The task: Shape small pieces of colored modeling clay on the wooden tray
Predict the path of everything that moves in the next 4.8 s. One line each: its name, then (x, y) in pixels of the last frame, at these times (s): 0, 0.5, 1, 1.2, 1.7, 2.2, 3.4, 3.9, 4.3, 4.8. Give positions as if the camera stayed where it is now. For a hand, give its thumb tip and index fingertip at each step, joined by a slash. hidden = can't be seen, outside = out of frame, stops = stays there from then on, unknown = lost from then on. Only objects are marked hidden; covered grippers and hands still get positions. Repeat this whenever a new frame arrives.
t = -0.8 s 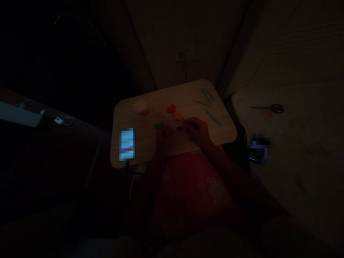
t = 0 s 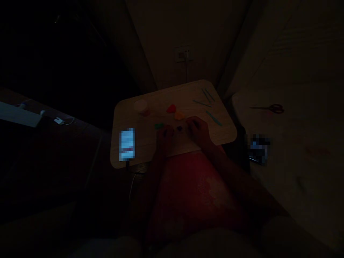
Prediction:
left hand: (173, 126)/(171, 135) (173, 125)/(171, 128) (174, 124)/(173, 129) (173, 124)/(172, 128) (172, 124)/(172, 131) (174, 127)/(175, 127) (179, 129)/(182, 127) (180, 129)/(179, 125) (178, 130)/(177, 125) (175, 129)/(173, 123)
right hand: (188, 121)/(187, 124) (189, 123)/(184, 120) (185, 124)/(187, 123) (186, 123)/(184, 124) (186, 124)/(184, 118) (193, 118)/(190, 127) (183, 126)/(180, 126) stops

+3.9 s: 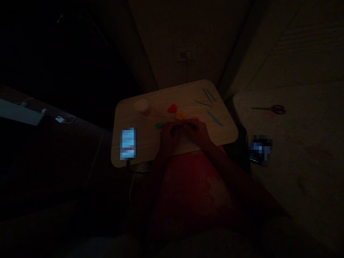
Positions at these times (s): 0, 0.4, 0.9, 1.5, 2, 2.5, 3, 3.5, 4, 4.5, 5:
left hand: (180, 129)/(180, 125) (179, 129)/(177, 125) (176, 129)/(173, 122) (175, 126)/(176, 123) (181, 129)/(179, 134) (179, 128)/(177, 135) (174, 125)/(173, 133) (174, 126)/(173, 129) stops
right hand: (185, 126)/(180, 124) (183, 128)/(181, 125) (184, 128)/(181, 125) (183, 129)/(181, 123) (180, 133)/(177, 131) (189, 125)/(185, 128) (186, 127)/(189, 134) (186, 126)/(180, 127) (186, 125)/(189, 135) (184, 127)/(184, 126) (182, 127)/(185, 129)

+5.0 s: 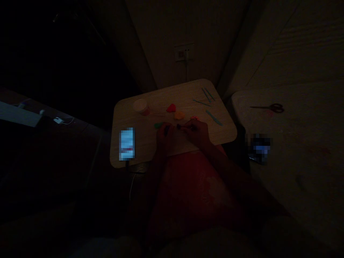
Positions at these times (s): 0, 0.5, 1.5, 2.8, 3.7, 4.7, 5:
small dark clay piece: (179, 127) (179, 127) (179, 127) (178, 127) (179, 128) (176, 133) (176, 133)
left hand: (173, 125)/(172, 129) (173, 125)/(172, 129) (175, 128)/(175, 127) (178, 130)/(178, 126) (178, 130)/(178, 126) (174, 129)/(169, 128) (169, 125)/(169, 125)
right hand: (181, 127)/(184, 129) (189, 121)/(192, 130) (186, 124)/(185, 128) (184, 126)/(183, 122) (182, 129)/(180, 127) (180, 132)/(178, 130) (180, 134)/(178, 127)

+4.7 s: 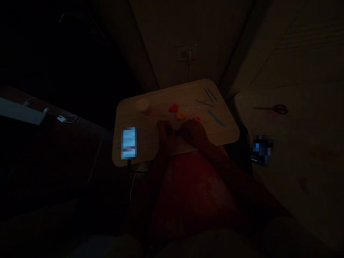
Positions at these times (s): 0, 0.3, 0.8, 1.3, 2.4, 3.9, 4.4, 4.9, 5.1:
left hand: (176, 129)/(171, 128) (171, 125)/(171, 125) (179, 130)/(180, 126) (179, 128)/(182, 131) (175, 127)/(176, 132) (181, 136)/(183, 127) (180, 130)/(181, 126) (178, 130)/(178, 124) (177, 130)/(178, 125)
right hand: (182, 132)/(180, 130) (182, 133)/(180, 127) (177, 138)/(177, 131) (180, 135)/(178, 136) (189, 123)/(184, 123) (190, 121)/(191, 131) (189, 123)/(185, 120) (191, 121)/(193, 131) (192, 119)/(191, 127)

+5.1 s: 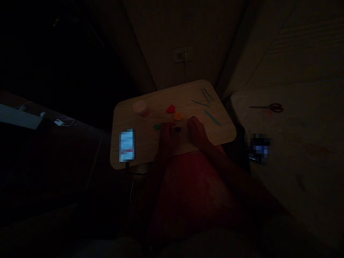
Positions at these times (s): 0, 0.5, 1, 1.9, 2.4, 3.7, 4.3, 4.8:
right hand: (189, 120)/(189, 127) (186, 123)/(179, 120) (183, 126)/(187, 131) (184, 125)/(185, 127) (189, 120)/(186, 127) (187, 124)/(185, 122) (187, 125)/(185, 125) (186, 124)/(188, 131)

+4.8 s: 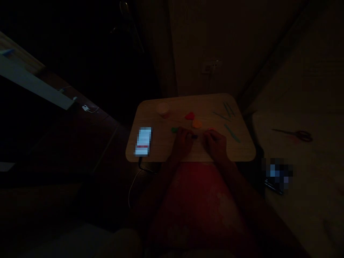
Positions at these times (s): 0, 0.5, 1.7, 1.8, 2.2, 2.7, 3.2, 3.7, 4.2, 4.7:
right hand: (204, 133)/(204, 140) (211, 129)/(210, 134) (211, 130)/(208, 140) (213, 129)/(210, 138) (208, 130)/(205, 130) (201, 135)/(202, 134) (203, 132)/(208, 140) (200, 134)/(203, 136) (201, 135)/(199, 132) (200, 134)/(206, 139)

